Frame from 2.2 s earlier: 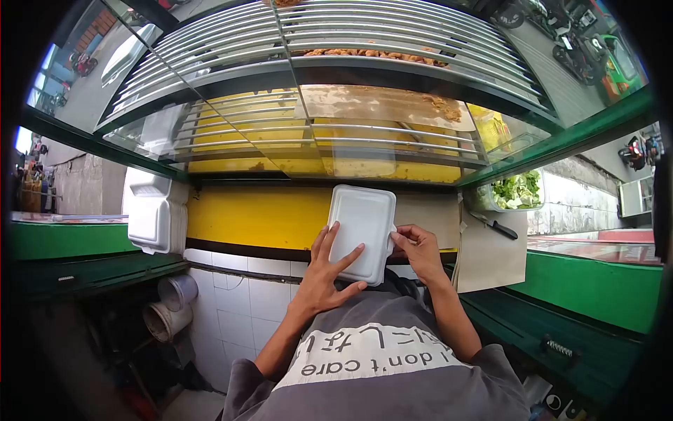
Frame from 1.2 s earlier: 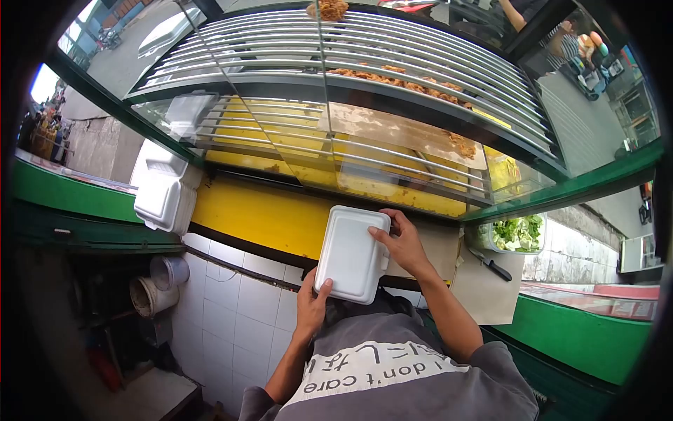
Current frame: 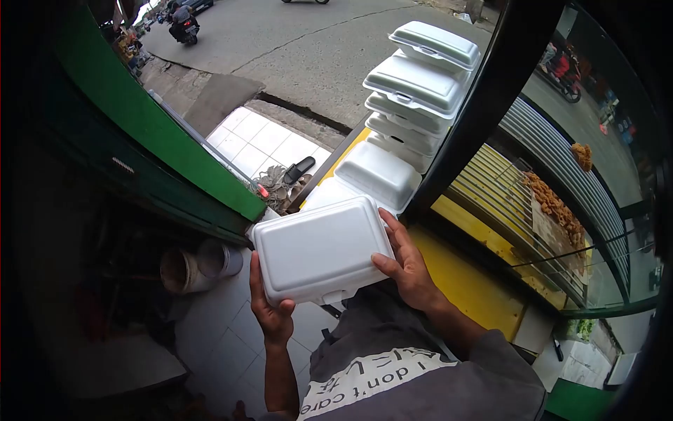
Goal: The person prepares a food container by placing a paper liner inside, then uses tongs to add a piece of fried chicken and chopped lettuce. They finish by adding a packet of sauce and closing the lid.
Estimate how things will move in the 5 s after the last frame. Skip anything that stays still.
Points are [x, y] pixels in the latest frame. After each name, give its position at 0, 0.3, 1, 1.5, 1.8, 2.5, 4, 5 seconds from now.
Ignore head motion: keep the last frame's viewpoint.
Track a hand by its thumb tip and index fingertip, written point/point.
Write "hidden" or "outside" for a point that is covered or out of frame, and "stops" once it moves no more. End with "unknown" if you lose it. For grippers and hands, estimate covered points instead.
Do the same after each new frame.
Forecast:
white foam clamshell container: [322, 250] [337, 141] [418, 61] stops
white foam clamshell container: [357, 187] [357, 187] [357, 187] [357, 187] [357, 187] [363, 199] [359, 196] [414, 317]
left hand: [291, 307]/[251, 253] [302, 188]/[264, 129] [384, 71]/[379, 39] [378, 77]/[369, 43] [320, 168]/[328, 128] [307, 235]/[318, 190] [304, 230]/[319, 192] [351, 304]/[367, 273]
right hand: [376, 256]/[379, 213] [390, 164]/[408, 129] [444, 78]/[465, 75] [420, 104]/[459, 96] [318, 211]/[338, 173] [309, 230]/[320, 182] [311, 217]/[334, 171] [441, 396]/[456, 347]

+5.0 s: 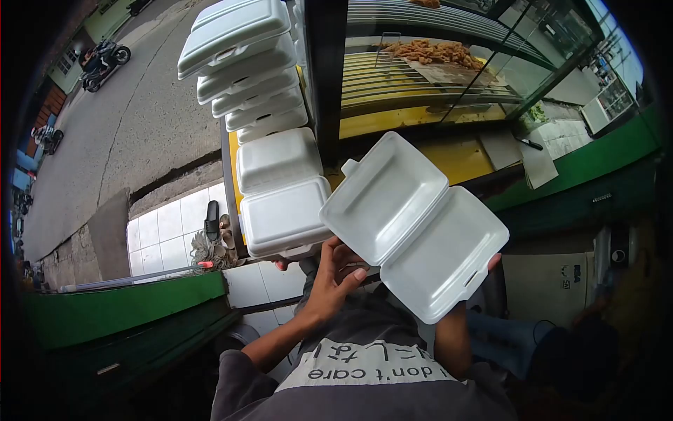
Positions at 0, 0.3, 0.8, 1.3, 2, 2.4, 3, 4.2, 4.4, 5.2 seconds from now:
white foam clamshell container: [414, 226] [451, 250] [464, 251] [448, 171] stops
brown paper liner: [501, 148] [501, 148] [501, 148] [501, 148] [501, 148] [501, 148] [501, 148] [499, 146] [513, 137] [492, 168]
sliding glass door panel: [510, 63] [510, 63] [510, 63] [510, 63] [486, 57] [456, 51] [429, 57] stops
left hand: [365, 269]/[346, 235] [434, 285]/[420, 254] [445, 243]/[451, 225] [418, 174]/[405, 166] [406, 171]/[392, 159] [408, 172]/[396, 161] [408, 173]/[395, 162] [409, 173]/[393, 162] [462, 163]/[431, 136] [483, 161]/[479, 154]
right hand: [499, 254]/[467, 213] [515, 299]/[498, 269] [507, 241]/[502, 229] [491, 162]/[486, 156] [545, 82]/[546, 77] [514, 86]/[519, 70] [497, 120]/[495, 119] [504, 140]/[504, 140] [534, 149]/[528, 144] [502, 145]/[497, 140]

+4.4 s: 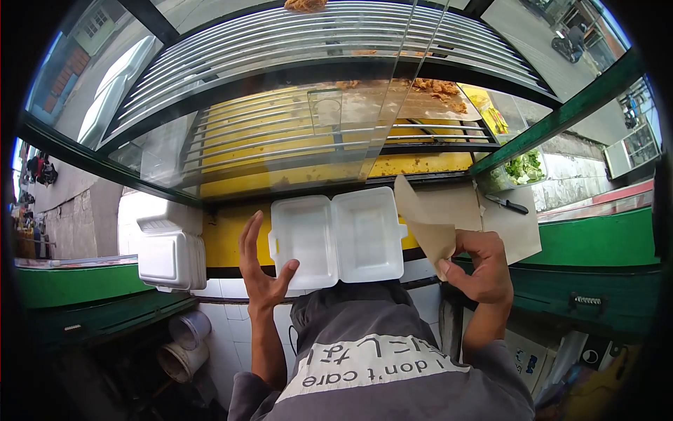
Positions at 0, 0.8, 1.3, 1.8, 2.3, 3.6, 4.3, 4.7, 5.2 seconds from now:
brown paper liner: [424, 226] [362, 270] [346, 249] [363, 241] [367, 236] [363, 224] [367, 233] [368, 234] [362, 240]
left hand: [301, 260]/[262, 219] [342, 260]/[345, 247] [329, 248]/[291, 207] [343, 251]/[321, 211] [379, 254]/[364, 216] [362, 255]/[361, 225] [357, 248]/[358, 219] [363, 251]/[362, 222] [336, 265]/[336, 234]
right hand: [442, 264]/[437, 250] [387, 241]/[382, 231] [395, 268]/[377, 260] [394, 225]/[399, 226] [388, 223]/[394, 225] [373, 259]/[361, 227] [377, 257]/[369, 215] [377, 258]/[369, 214] [368, 250]/[364, 216]

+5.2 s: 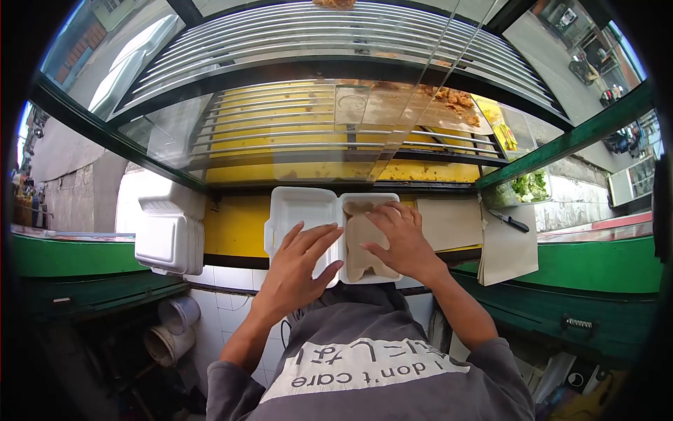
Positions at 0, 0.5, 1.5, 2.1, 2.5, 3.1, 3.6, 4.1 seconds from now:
white foam clamshell container: [339, 235] [304, 239] [289, 231] [290, 233] [287, 237] [300, 237] [306, 238] [306, 235]
brown paper liner: [365, 241] [338, 243] [329, 230] [329, 232] [328, 237] [341, 240] [345, 238] [347, 237]
metal tongs with green grips: hidden hidden [408, 171] [474, 178] [478, 117] [482, 118] [492, 141] [471, 134]
left hand: [338, 263]/[342, 232] [303, 301]/[297, 289] [304, 280]/[317, 271] [305, 280]/[323, 273] [303, 287]/[319, 281] [312, 287]/[327, 276] [318, 286]/[329, 276] [319, 288]/[332, 280]
right hand: [370, 251]/[370, 218] [359, 239]/[357, 238] [414, 186]/[430, 167] [491, 231]/[504, 212] [486, 139]/[499, 132] [487, 138]/[498, 142] [497, 174]/[506, 168] [483, 161]/[493, 176]

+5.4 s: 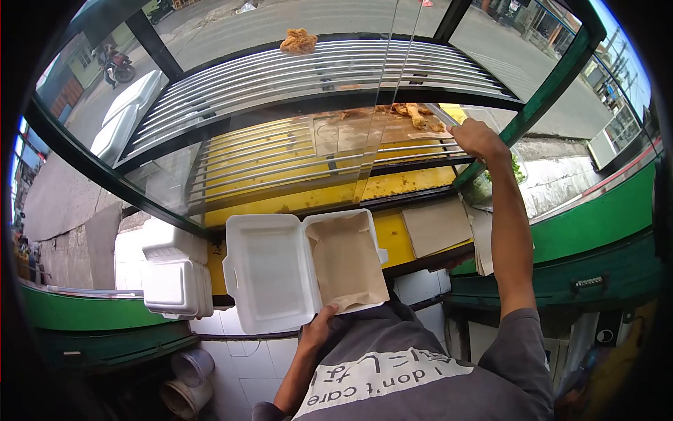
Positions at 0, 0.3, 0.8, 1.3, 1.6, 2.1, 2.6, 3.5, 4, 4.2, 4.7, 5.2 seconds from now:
white foam clamshell container: [308, 269] [316, 264] [321, 261] [326, 260] [324, 262] [323, 264] [327, 262] [327, 260] [317, 257] [315, 256] [324, 266] [326, 268]
brown paper liner: [346, 262] [353, 260] [358, 261] [364, 261] [362, 262] [361, 263] [364, 262] [368, 243] [361, 245] [361, 251] [366, 260] [370, 257]
sliding glass door panel: [284, 124] [284, 124] [284, 124] [284, 124] [284, 124] [284, 124] [284, 124] [284, 124] [284, 124] [284, 124] [296, 112] [300, 110]
metal tongs with green grips: [446, 119] [433, 121] [440, 123] [446, 131] [448, 138] [441, 131] [452, 135] [404, 277] [412, 271] [413, 247] [265, 226] [263, 218]
long piece of fried chicken: hidden hidden hidden hidden hidden hidden [427, 109] [349, 243] [340, 251] [338, 250] [344, 261] [349, 258]
left hand: [332, 303]/[329, 319] [335, 302]/[331, 317] [341, 301]/[336, 314] [343, 300]/[338, 315] [341, 302]/[337, 316] [340, 303]/[337, 317] [342, 302]/[339, 314] [354, 302]/[354, 304] [335, 294]/[348, 283] [332, 289]/[344, 277] [338, 293]/[349, 282] [347, 298]/[361, 288]
right hand: [452, 129]/[463, 138] [443, 137]/[455, 136] [445, 136]/[458, 138] [444, 137]/[453, 153] [447, 127]/[452, 146] [439, 120]/[447, 141] [448, 129]/[456, 148] [443, 305]/[446, 284] [455, 292]/[453, 269] [459, 272]/[456, 245] [322, 202]/[304, 169] [323, 202]/[307, 166]

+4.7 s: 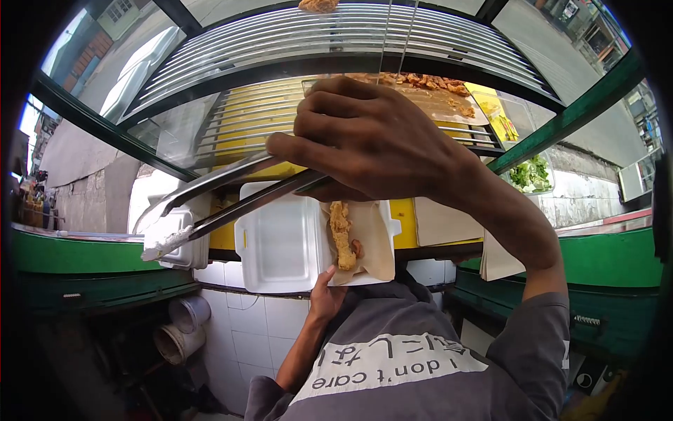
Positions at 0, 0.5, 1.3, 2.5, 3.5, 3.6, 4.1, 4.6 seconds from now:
white foam clamshell container: [320, 237] [322, 238] [384, 231] [423, 227] [431, 225] [435, 224] [432, 225] [428, 224]
brown paper liner: [365, 238] [370, 235] [429, 235] [458, 227] [464, 222] [468, 220] [466, 221] [463, 220]
sliding glass door panel: [294, 74] [305, 70] [439, 84] stops
metal tongs with green grips: [237, 195] [242, 184] [454, 162] [548, 181] [568, 190] [571, 197] [569, 194] [581, 188]
long piece of fried chicken: [342, 235] [348, 232] [408, 231] [442, 225] [449, 222] [452, 222] [449, 221] [446, 218]
bunch of chopped lettuce: hidden hidden hidden [523, 171] [462, 241] [467, 240] [461, 244] [459, 244]
bunch of chopped lettuce: hidden hidden hidden hidden hidden [537, 182] [460, 238] [457, 238]
left hand: [328, 267]/[343, 257] [337, 273]/[355, 265] [399, 267]/[407, 270] [438, 274]/[437, 265] [445, 261]/[447, 259] [448, 257]/[455, 259] [444, 259]/[451, 259] [442, 260]/[447, 257]
right hand: [305, 175]/[285, 138] [311, 174]/[295, 133] [494, 162]/[500, 138] [570, 199]/[568, 184] [589, 209]/[587, 195] [592, 214]/[590, 200] [589, 212]/[588, 196] [599, 213]/[598, 199]

